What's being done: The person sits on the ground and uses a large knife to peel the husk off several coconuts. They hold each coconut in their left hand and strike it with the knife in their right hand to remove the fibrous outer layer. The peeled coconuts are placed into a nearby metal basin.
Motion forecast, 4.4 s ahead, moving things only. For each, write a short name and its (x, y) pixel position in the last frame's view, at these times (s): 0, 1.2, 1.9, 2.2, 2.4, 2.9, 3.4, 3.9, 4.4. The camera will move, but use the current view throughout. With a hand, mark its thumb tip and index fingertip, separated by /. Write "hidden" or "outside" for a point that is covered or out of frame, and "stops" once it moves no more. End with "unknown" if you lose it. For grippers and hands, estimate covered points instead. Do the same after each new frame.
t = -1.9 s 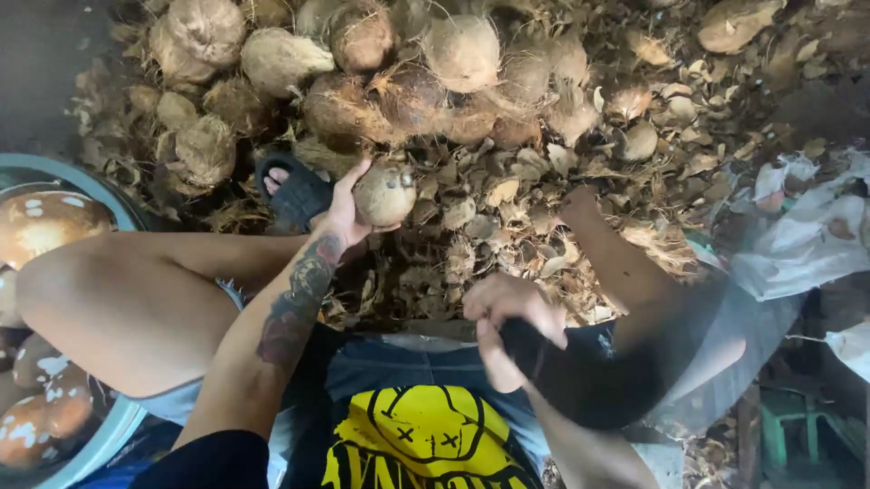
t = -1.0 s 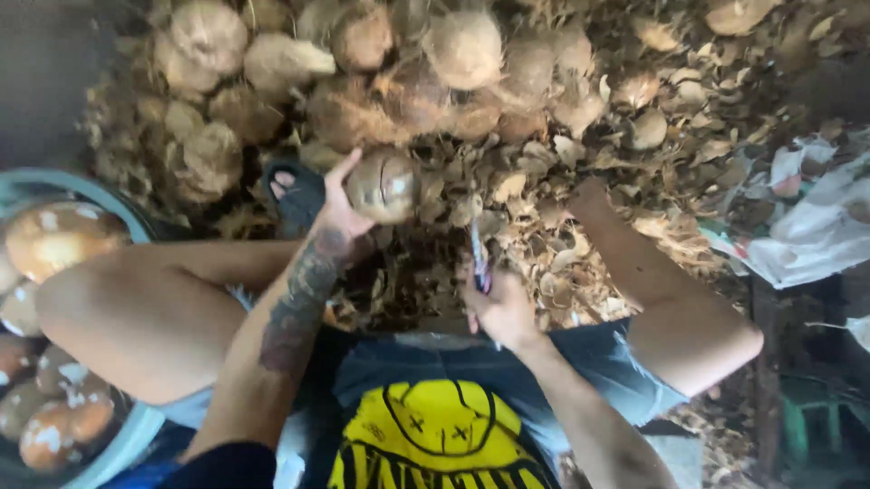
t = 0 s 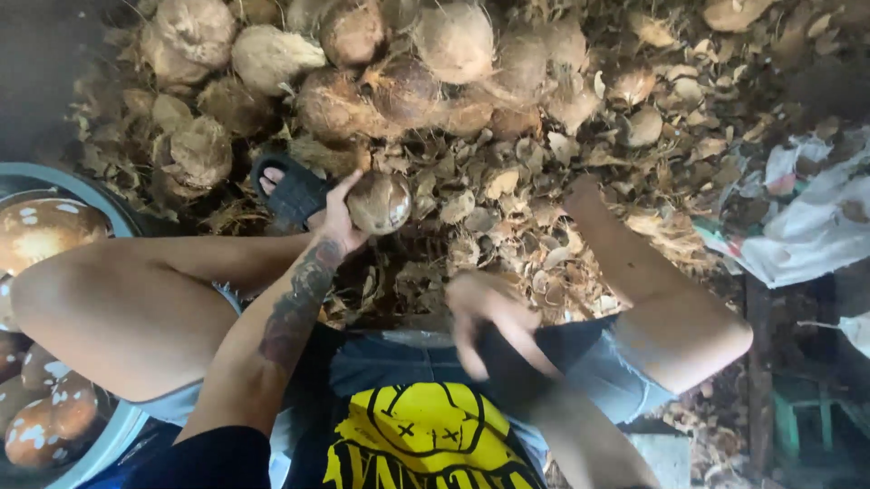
brown dehusked coconut: (379, 202) (385, 192) (378, 202) (384, 202) (382, 196) (384, 210) (381, 210) (346, 164) outside
large curved knife: (544, 394) (642, 251) (540, 273) (436, 248) (453, 219) (439, 256) (442, 242) (470, 214) (47, 384)
left hand: (356, 169)/(377, 177) (364, 158)/(384, 168) (364, 166)/(377, 181) (368, 177)/(380, 173) (365, 175)/(377, 175) (372, 180)/(387, 183) (382, 179)/(384, 182) (315, 125)/(354, 125) outside
right hand: (445, 297)/(446, 303) (486, 322)/(507, 312) (447, 294)/(448, 292) (431, 293)/(436, 313) (439, 286)/(437, 287) (441, 304)/(435, 292) (457, 290)/(450, 270) (464, 275)/(462, 279) (210, 455)/(202, 434)

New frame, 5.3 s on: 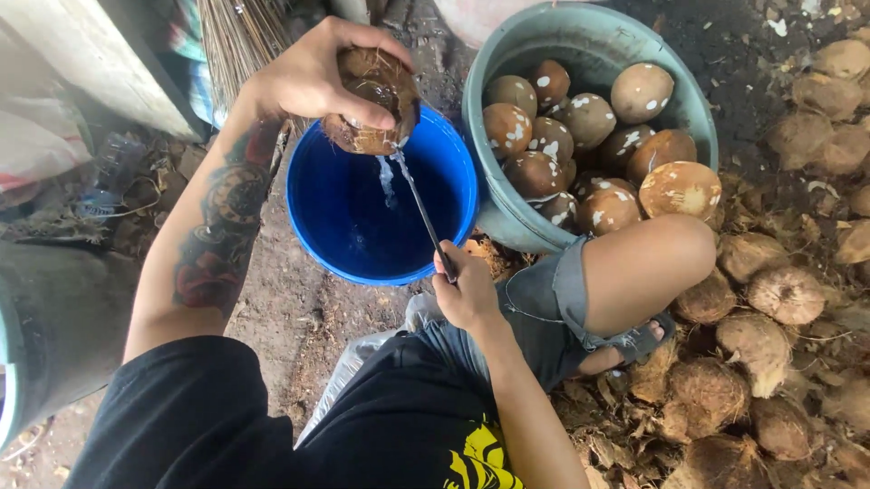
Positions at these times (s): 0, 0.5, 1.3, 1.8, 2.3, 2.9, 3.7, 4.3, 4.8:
brown dehusked coconut: (371, 103) (382, 116) (387, 114) (386, 115) (383, 117) (384, 122) (582, 58) (689, 437) (640, 424)
large curved knife: (426, 217) (434, 232) (431, 229) (432, 229) (432, 231) (429, 232) (665, 291) outside outside
left hand: (389, 128)/(411, 68) (407, 158)/(431, 85) (410, 160)/(436, 81) (410, 164)/(433, 83) (407, 167)/(430, 85) (405, 173)/(431, 89) outside/(623, 39) (732, 435)/(708, 438) (677, 425)/(662, 431)
right hand: (440, 270)/(442, 276) (441, 274)/(444, 285) (441, 274)/(444, 283) (441, 274)/(444, 281) (441, 272)/(446, 283) (439, 272)/(446, 286) (558, 351)/(580, 343) outside (537, 485)/(529, 486)

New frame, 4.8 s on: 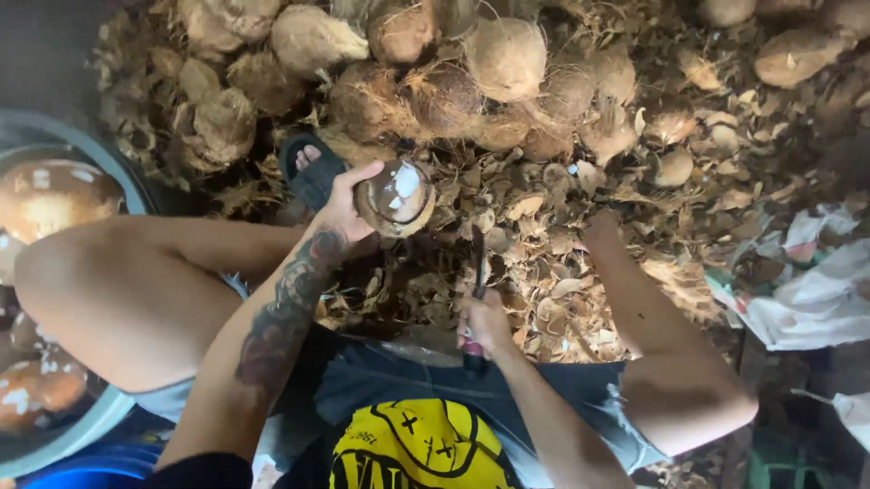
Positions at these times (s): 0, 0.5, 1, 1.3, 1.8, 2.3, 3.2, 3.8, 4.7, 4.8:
brown dehusked coconut: (394, 197) (401, 215) (383, 189) (378, 205) (386, 208) (395, 209) (392, 209) (384, 206) (397, 215) (388, 213)
large curved knife: (477, 278) (448, 257) (504, 250) (531, 410) (521, 262) (442, 267) (427, 259) (456, 288) (493, 257) (582, 345)
left hand: (388, 163)/(404, 169) (413, 193)/(406, 180) (351, 155)/(384, 163) (370, 170)/(385, 184) (388, 177)/(380, 180) (386, 174)/(396, 183) (395, 174)/(383, 192) (377, 164)/(390, 184) (391, 180)/(402, 185) (388, 174)/(402, 192)
right hand: (459, 305)/(460, 314) (444, 292)/(442, 314) (465, 310)/(469, 294) (442, 311)/(447, 316) (453, 319)/(458, 331) (429, 316)/(426, 325) (422, 300)/(435, 297) (446, 311)/(446, 311) (463, 307)/(459, 315) (460, 315)/(463, 325)

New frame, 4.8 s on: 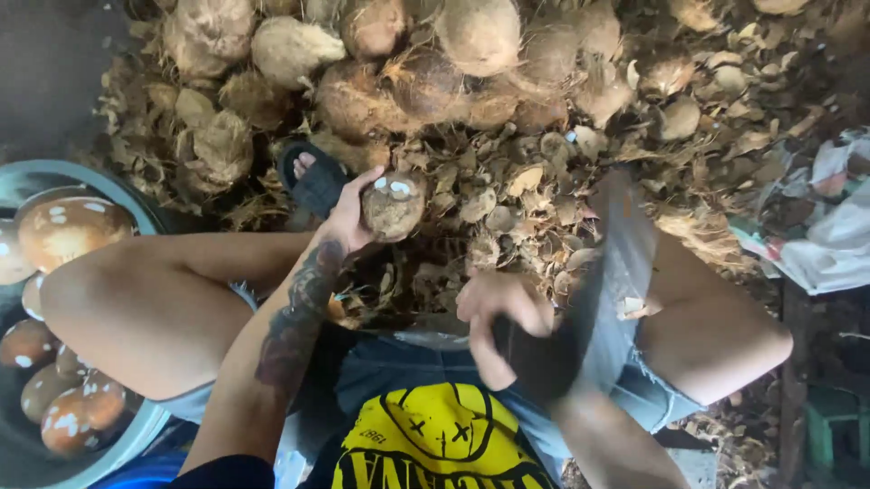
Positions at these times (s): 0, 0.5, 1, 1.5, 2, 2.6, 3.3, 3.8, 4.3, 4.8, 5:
brown dehusked coconut: (391, 206) (391, 198) (388, 198) (411, 202) (405, 214) (409, 219) (397, 202) (390, 194) (391, 199) (402, 208) (396, 195)
large curved knife: (598, 306) (549, 256) (504, 234) (474, 235) (447, 248) (469, 254) (467, 243) (467, 239) (476, 252) (441, 247) (471, 242)
left hand: (385, 168)/(403, 184) (382, 157)/(397, 173) (378, 163)/(389, 170) (386, 173)/(408, 176) (397, 180)/(409, 180) (399, 190)/(414, 174) (383, 170)/(396, 176) (363, 161)/(392, 165) (368, 160)/(394, 167) (390, 180)/(402, 188) (375, 167)/(396, 169)
right hand: (470, 292)/(475, 303) (473, 311)/(470, 302) (469, 293)/(473, 302) (463, 291)/(459, 293) (450, 301)/(453, 308) (468, 303)/(465, 316) (455, 292)/(452, 298) (460, 290)/(458, 305) (467, 298)/(462, 301) (451, 309)/(450, 312) (442, 324)/(457, 314)

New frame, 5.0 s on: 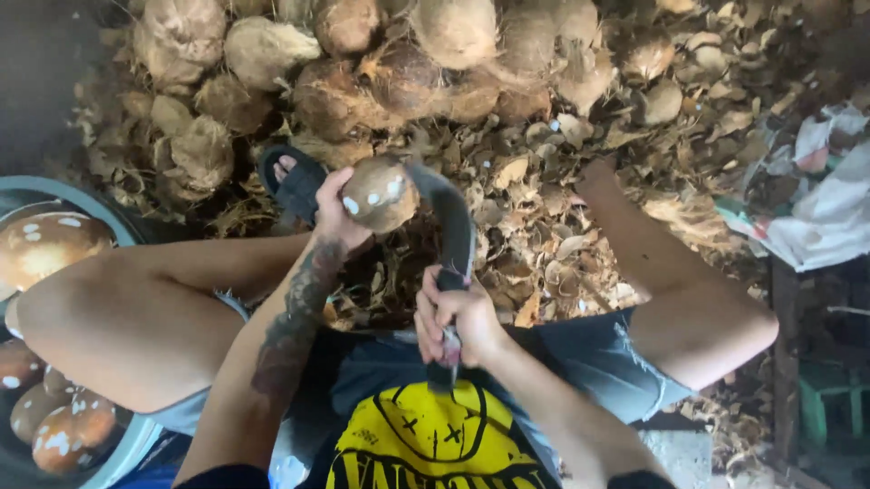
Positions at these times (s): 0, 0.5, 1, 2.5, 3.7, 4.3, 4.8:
brown dehusked coconut: (379, 194) (373, 199) (387, 209) (382, 227) (380, 194) (358, 187) (377, 193)
large curved knife: (453, 238) (449, 243) (430, 249) (432, 259) (473, 238) (475, 237) (419, 240)
left hand: (356, 167)/(378, 168) (349, 158)/(379, 160) (380, 172)/(377, 170) (389, 186)/(389, 189) (345, 162)/(374, 164) (318, 148)/(368, 145) (351, 161)/(377, 169)
right hand: (428, 322)/(443, 311) (444, 295)/(442, 296) (429, 298)/(430, 291) (440, 306)/(444, 313) (448, 288)/(449, 298) (454, 292)/(452, 302) (424, 310)/(430, 312)

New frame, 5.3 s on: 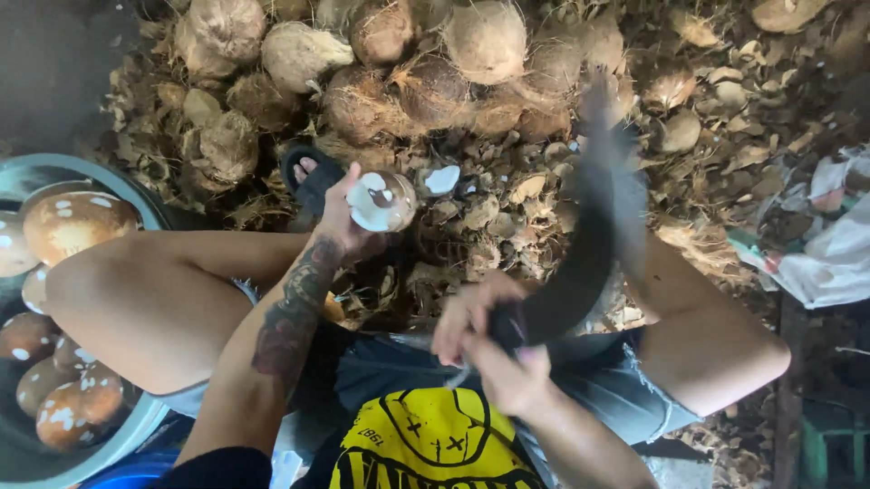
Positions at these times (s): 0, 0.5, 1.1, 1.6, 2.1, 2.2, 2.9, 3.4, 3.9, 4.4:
brown dehusked coconut: (382, 201) (387, 196) (393, 206) (391, 205) (393, 204) (403, 220) (376, 188) (384, 186) stops
large curved knife: (591, 244) (462, 225) (461, 233) (456, 259) (436, 251) (450, 251) (666, 388) (470, 266) (454, 270) (420, 239)
left hand: (350, 164)/(384, 177) (363, 142)/(379, 170) (371, 165)/(416, 169) (372, 173)/(408, 164) (396, 172)/(407, 182) (406, 182)/(410, 189) (360, 162)/(372, 166) (361, 155)/(386, 161) (353, 160)/(376, 159) (362, 165)/(382, 166)
right hand: (455, 334)/(471, 337) (455, 292)/(453, 309) (461, 297)/(457, 302) (458, 305)/(459, 316) (456, 305)/(460, 321) (454, 305)/(454, 318) (456, 331)/(464, 340) (444, 312)/(449, 322) (435, 312)/(430, 283) (424, 306)/(428, 288)

